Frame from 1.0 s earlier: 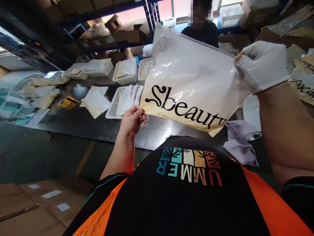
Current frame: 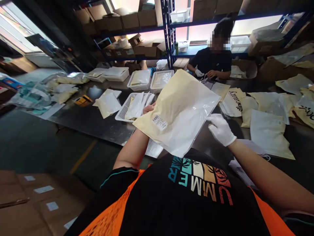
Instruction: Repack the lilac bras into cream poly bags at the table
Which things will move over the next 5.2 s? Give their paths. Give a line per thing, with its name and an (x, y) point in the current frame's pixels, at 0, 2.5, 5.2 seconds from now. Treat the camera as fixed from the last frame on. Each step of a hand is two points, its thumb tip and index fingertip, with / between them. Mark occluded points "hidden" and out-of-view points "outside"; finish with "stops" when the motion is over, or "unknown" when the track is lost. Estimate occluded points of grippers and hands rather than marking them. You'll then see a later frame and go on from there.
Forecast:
cream poly bag: (178, 111) (194, 131) (187, 125)
lilac bra: (248, 164) (248, 164) (240, 153)
left hand: (158, 102)/(163, 101) (168, 134)/(166, 134) unknown
right hand: (207, 124)/(203, 121) (201, 137)/(201, 137) (227, 151)/(226, 151)

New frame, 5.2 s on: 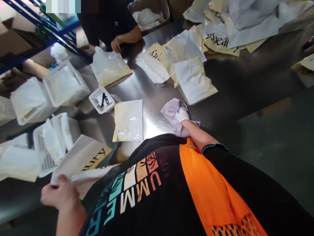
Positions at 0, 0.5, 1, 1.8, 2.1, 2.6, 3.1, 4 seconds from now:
cream poly bag: hidden hidden (126, 142) (121, 150) (124, 148) (133, 144) (131, 145) (128, 146)
lilac bra: (175, 115) (163, 121) (101, 164) stops
right hand: (177, 113)/(178, 112) (162, 119)/(164, 113) (138, 117)/(139, 119) (136, 127)/(139, 128) (140, 125)/(143, 128) (137, 132)/(144, 130) (128, 147)/(138, 141) (140, 130)/(147, 128)

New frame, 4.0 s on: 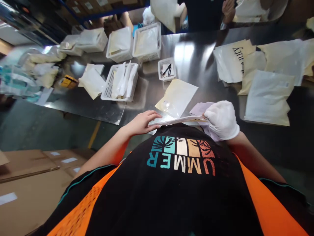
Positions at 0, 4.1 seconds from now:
cream poly bag: (179, 121) (184, 117)
lilac bra: (205, 115) (187, 113)
left hand: (159, 125)/(160, 123) (172, 112)/(178, 99)
right hand: (200, 115)/(203, 118) (197, 110)/(195, 109)

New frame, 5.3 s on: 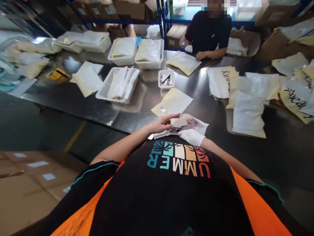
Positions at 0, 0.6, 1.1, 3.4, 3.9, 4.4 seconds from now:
cream poly bag: (184, 129) (191, 126) (169, 119) hidden hidden hidden
cream poly bag: (248, 115) (248, 115) (248, 115) (248, 115) (248, 115) (285, 118)
left hand: (171, 127)/(179, 116) (169, 124)/(169, 125) (139, 114)/(142, 117) (139, 125)/(142, 125) (143, 135)/(145, 136) (163, 132)/(163, 129)
right hand: (177, 132)/(176, 134) (180, 126)/(179, 125) (198, 104)/(196, 108) unknown

